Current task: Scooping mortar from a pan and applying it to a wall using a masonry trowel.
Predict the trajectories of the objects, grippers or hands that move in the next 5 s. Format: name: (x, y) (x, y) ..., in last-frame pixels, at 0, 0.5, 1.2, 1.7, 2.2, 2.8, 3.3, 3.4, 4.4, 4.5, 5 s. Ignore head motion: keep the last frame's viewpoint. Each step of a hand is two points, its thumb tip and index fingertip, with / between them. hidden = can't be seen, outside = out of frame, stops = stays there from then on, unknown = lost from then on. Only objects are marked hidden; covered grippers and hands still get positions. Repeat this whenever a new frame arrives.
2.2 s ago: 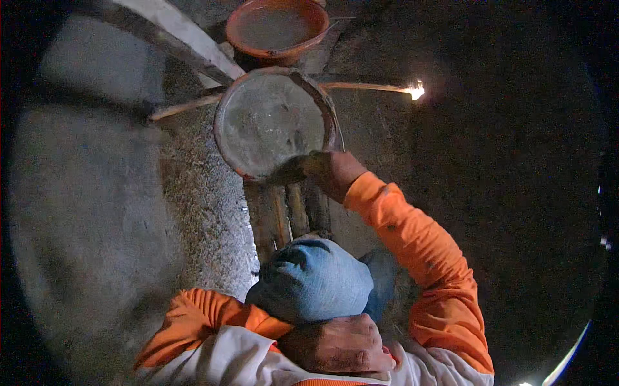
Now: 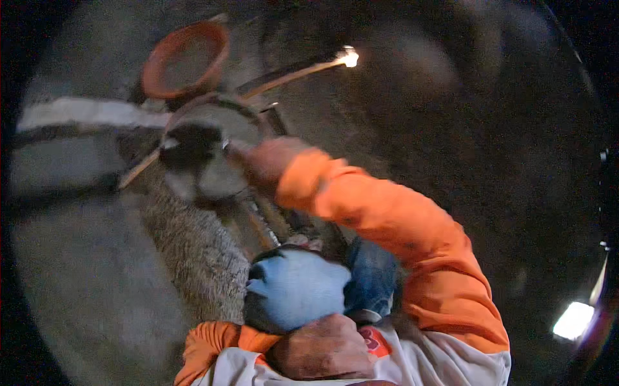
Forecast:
masonry trowel with wooden handle: (208, 145) (222, 114) (237, 139) (242, 127) (240, 111) (260, 137) (248, 149) (252, 127) (254, 152) (249, 163) (250, 182)
left hand: (364, 361)/(367, 344) (325, 375)/(335, 368) (364, 259)/(354, 256) (332, 253)/(321, 253) unknown
right hand: (251, 172)/(253, 168) (326, 143)/(333, 159) (285, 174)/(274, 165) (284, 152)/(273, 143) (292, 133)/(280, 116) (292, 161)/(288, 149) (284, 168)/(284, 162) (295, 163)/(293, 151) (271, 177)/(278, 172) (268, 177)/(277, 170) (262, 186)/(270, 179)

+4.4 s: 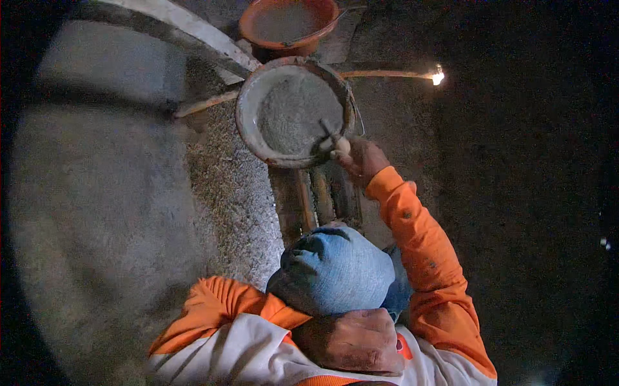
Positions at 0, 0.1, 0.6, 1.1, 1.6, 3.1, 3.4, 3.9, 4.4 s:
masonry trowel with wooden handle: (322, 127) (313, 136) (308, 154) (323, 125) (331, 123) (346, 91) (303, 142) (342, 119) (527, 224)
left hand: (380, 342)/(386, 331) (375, 370)/(385, 362) (375, 367)/(389, 360) (374, 358)/(391, 350) (364, 381)/(375, 372) (385, 339)/(385, 333) (374, 339)/(376, 330) (346, 377)/(352, 368) (355, 375)/(363, 369)
right hand: (331, 155)/(337, 153) (328, 155)/(337, 152) (319, 161)/(327, 158) (331, 153)/(338, 149) (351, 163)/(357, 154) (372, 130)/(374, 117) (329, 156)/(329, 151) (365, 153)/(372, 143) (510, 240)/(516, 229)

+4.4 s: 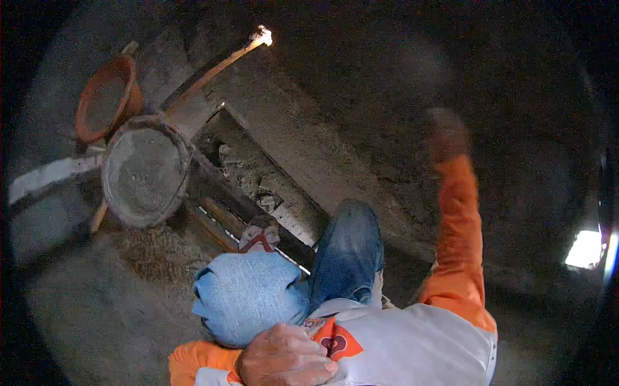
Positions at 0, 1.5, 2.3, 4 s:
masonry trowel with wooden handle: (435, 101) (171, 148) (267, 86) (175, 152)
left hand: (319, 373)/(319, 366) (297, 375)/(296, 368) (299, 365)/(302, 357) (323, 348)/(325, 327)
right hand: (428, 130)/(427, 115) (219, 160)/(220, 149) (300, 132)/(294, 115) (205, 168)/(208, 154)

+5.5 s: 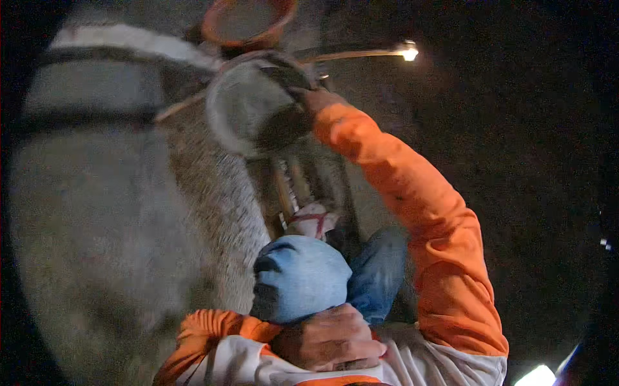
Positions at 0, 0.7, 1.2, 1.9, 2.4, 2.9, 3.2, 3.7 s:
masonry trowel with wooden handle: (288, 82) (250, 117) (351, 120) (525, 233) (270, 113) (282, 109) (300, 136) (583, 284)
left hand: (371, 364)/(381, 347) (398, 355)/(392, 344) (364, 358)/(361, 350) (305, 371)/(284, 348) (327, 363)/(303, 343) (326, 362)/(299, 343) (303, 359)/(278, 336) (300, 355)/(279, 330)
right hand: (300, 112)/(301, 102) (269, 143)/(275, 137) (379, 175)/(385, 158) (522, 269)/(518, 259) (280, 120)/(294, 118) (311, 141)/(311, 135) (374, 219)/(377, 198) (556, 299)/(548, 298)

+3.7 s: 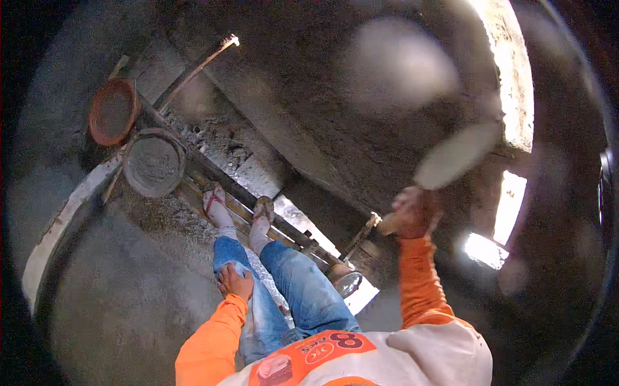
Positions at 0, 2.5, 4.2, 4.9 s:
masonry trowel with wooden handle: (443, 168) (273, 159) (420, 164) (434, 180)
left hand: (244, 274)/(229, 265) (238, 269)/(224, 263) (229, 267)/(217, 257) (231, 275)/(221, 267)
right hand: (397, 189)/(394, 188) (287, 190)/(292, 181) (410, 202)/(409, 193) (420, 203)/(429, 189)

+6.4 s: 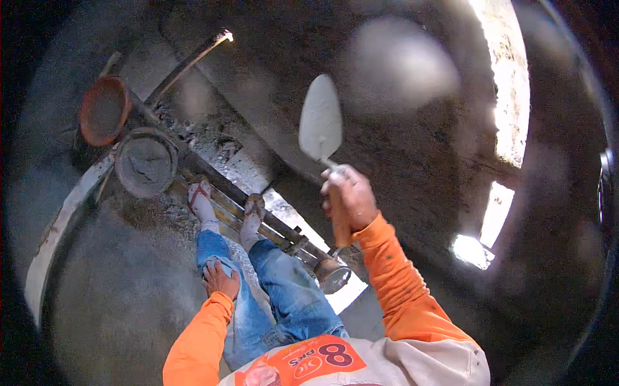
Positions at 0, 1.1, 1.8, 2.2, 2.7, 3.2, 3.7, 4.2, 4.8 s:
masonry trowel with wooden handle: (322, 140) (273, 181) (267, 186) (238, 172) (153, 147) (154, 141) (153, 136) (171, 136) (177, 151)
left hand: (233, 273)/(215, 262) (218, 267)/(202, 255) (224, 270)/(207, 260) (218, 273)/(203, 265) (226, 274)/(212, 267) (146, 237)/(151, 235) (115, 190)/(127, 180) (120, 191)/(129, 180) (123, 188)/(121, 182)
right hand: (331, 176)/(324, 178) (277, 219)/(283, 209) (272, 222)/(278, 210) (248, 204)/(250, 189) (171, 156)/(173, 154) (170, 152)/(173, 148) (183, 150)/(181, 143) (192, 157)/(191, 149) (193, 165)/(195, 154)

